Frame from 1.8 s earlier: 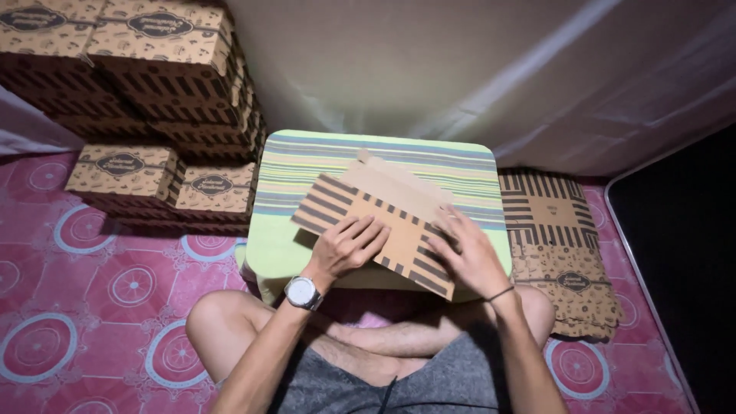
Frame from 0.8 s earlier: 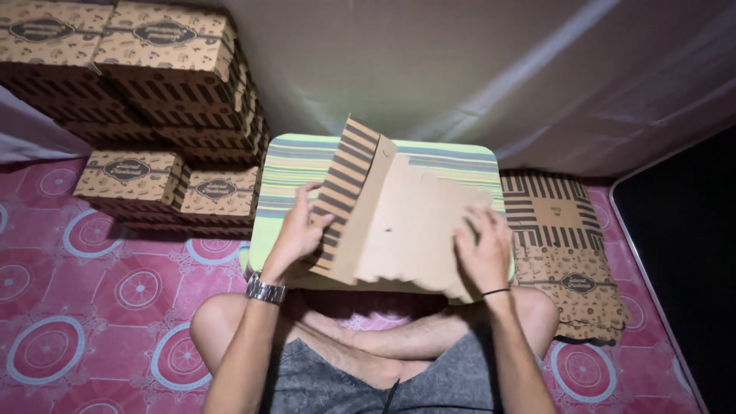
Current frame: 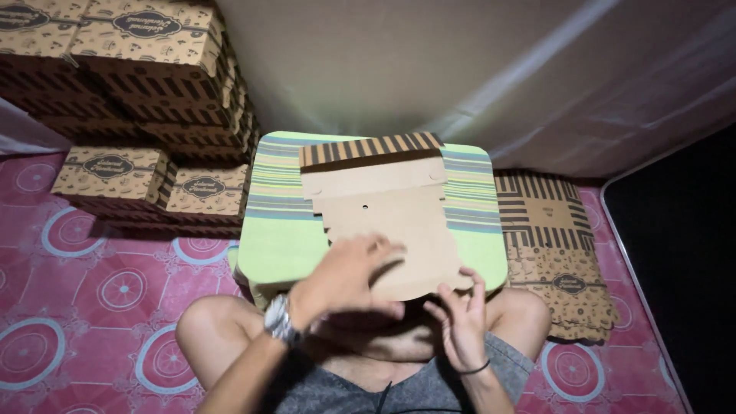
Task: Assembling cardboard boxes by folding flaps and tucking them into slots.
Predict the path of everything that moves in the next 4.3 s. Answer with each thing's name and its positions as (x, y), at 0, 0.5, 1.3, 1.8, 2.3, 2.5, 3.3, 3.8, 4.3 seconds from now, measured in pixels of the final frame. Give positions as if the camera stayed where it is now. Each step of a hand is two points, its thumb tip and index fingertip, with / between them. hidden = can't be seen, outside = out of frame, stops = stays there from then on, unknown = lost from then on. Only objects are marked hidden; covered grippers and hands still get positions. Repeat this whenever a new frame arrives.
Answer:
left hand: (405, 317)/(406, 248) (380, 276)/(372, 259) (371, 259)/(375, 257) (388, 256)/(391, 260) (398, 257)/(399, 263) (398, 254)/(391, 265) (351, 253)/(355, 251) (363, 255)/(368, 251) (378, 264)/(384, 267)
right hand: (445, 291)/(464, 268) (425, 281)/(424, 271) (425, 266)/(410, 260) (414, 268)/(400, 260) (425, 260)/(411, 264) (426, 261)/(416, 261) (454, 255)/(447, 262) (444, 264)/(434, 270) (429, 265)/(414, 266)

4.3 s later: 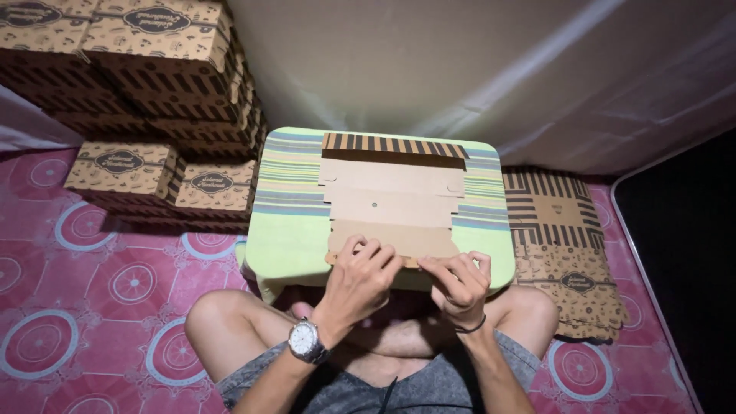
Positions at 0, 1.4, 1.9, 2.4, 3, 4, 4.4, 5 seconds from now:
left hand: (384, 261)/(389, 264) (363, 191)/(337, 166) (391, 221)/(385, 197) (387, 224)/(384, 195) (399, 237)/(393, 191) (399, 220)/(402, 223) (404, 225)/(408, 228) (372, 224)/(378, 225)
right hand: (434, 263)/(419, 263) (421, 187)/(430, 200) (427, 188)/(447, 164) (395, 233)/(395, 203) (394, 239)/(397, 201) (423, 227)/(409, 224) (432, 234)/(419, 230) (441, 228)/(429, 233)

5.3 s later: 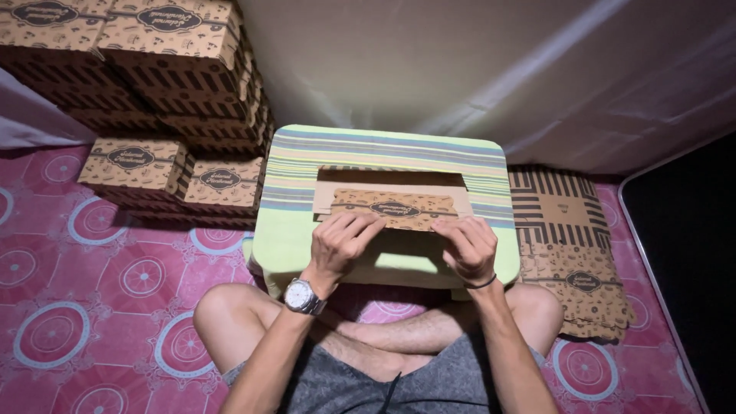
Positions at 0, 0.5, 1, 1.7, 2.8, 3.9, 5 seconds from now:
printed brown cardboard box blank: (392, 199) (398, 200) (400, 202) (403, 202) (396, 205) (394, 208) (396, 216)
left hand: (378, 220)/(382, 223) (366, 226)/(366, 231) (386, 226)/(388, 230) (363, 230)/(364, 229) (376, 228)/(377, 237) (381, 221)/(383, 210) (359, 271)/(344, 214)
right hand: (448, 226)/(434, 226) (444, 232)/(428, 227) (431, 232)/(413, 229) (435, 232)/(416, 229) (420, 238)/(404, 233) (421, 226)/(407, 215) (459, 272)/(460, 217)

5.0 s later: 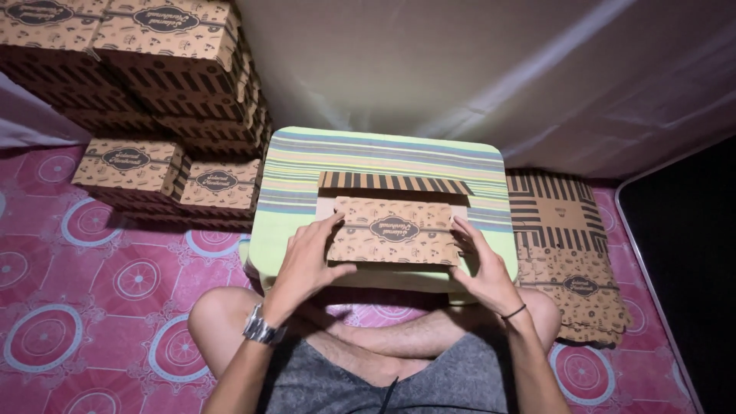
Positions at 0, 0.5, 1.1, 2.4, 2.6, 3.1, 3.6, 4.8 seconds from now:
printed brown cardboard box blank: (393, 217) (398, 207) (385, 227) (385, 216) (388, 216) (382, 213) (379, 205) (375, 199)
left hand: (356, 273)/(341, 215) (339, 241)/(332, 228) (294, 237)/(289, 218) (341, 250)/(333, 240) (369, 292)/(374, 242) (354, 231)/(353, 229) (359, 250)/(365, 234) (408, 243)/(407, 237)
right hand: (456, 274)/(457, 218) (455, 256)/(462, 243) (394, 314)/(395, 304) (480, 235)/(462, 221) (495, 247)/(463, 231) (495, 286)/(469, 254) (490, 255)/(476, 255) (458, 260)/(444, 248)

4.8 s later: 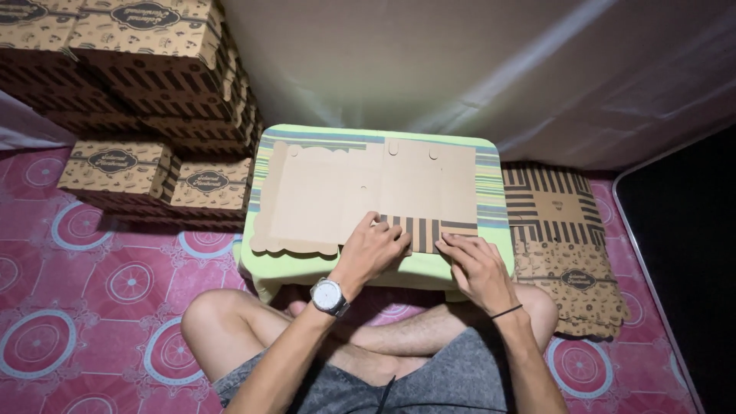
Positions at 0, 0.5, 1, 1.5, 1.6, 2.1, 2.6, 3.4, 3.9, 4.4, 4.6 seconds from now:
printed brown cardboard box blank: (368, 199) (361, 193) (353, 196) (348, 197) (345, 197) (342, 197) (339, 198) (367, 207) (372, 207) stops
left hand: (402, 244)/(401, 238) (407, 235)/(409, 232) (412, 233)/(411, 240) (403, 243)/(412, 236) (418, 236)/(420, 243) (426, 235)/(421, 237) (433, 239)/(427, 251) (368, 243)/(375, 236) (378, 232)/(381, 236) (367, 231)/(366, 240) (376, 234)/(377, 240)
right hand: (453, 260)/(439, 247) (447, 239)/(437, 236) (438, 238)/(424, 241) (460, 236)/(454, 240) (457, 239)/(450, 243) (459, 241)/(458, 245) (446, 245)/(446, 252) (479, 235)/(479, 241) (420, 239)/(410, 235) (413, 247)/(399, 239) (414, 246)/(402, 240)

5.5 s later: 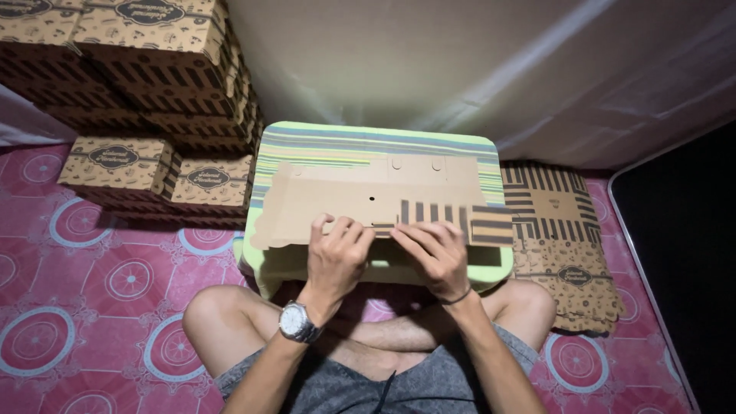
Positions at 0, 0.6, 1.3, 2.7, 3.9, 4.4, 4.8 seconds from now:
printed brown cardboard box blank: (378, 202) (353, 213) (364, 206) (401, 202) (414, 197) stops
left hand: (364, 230)/(369, 235) (397, 235)/(398, 245) (401, 234)/(410, 238) (359, 235)/(360, 237) (347, 243)/(356, 240) (342, 242)/(354, 242) (359, 233)/(370, 237)
right hand: (406, 237)/(394, 235) (426, 242)/(414, 241) (450, 242)/(433, 239) (453, 243)/(447, 235) (408, 232)/(395, 236) (402, 233)/(387, 240) (396, 237)/(380, 241)

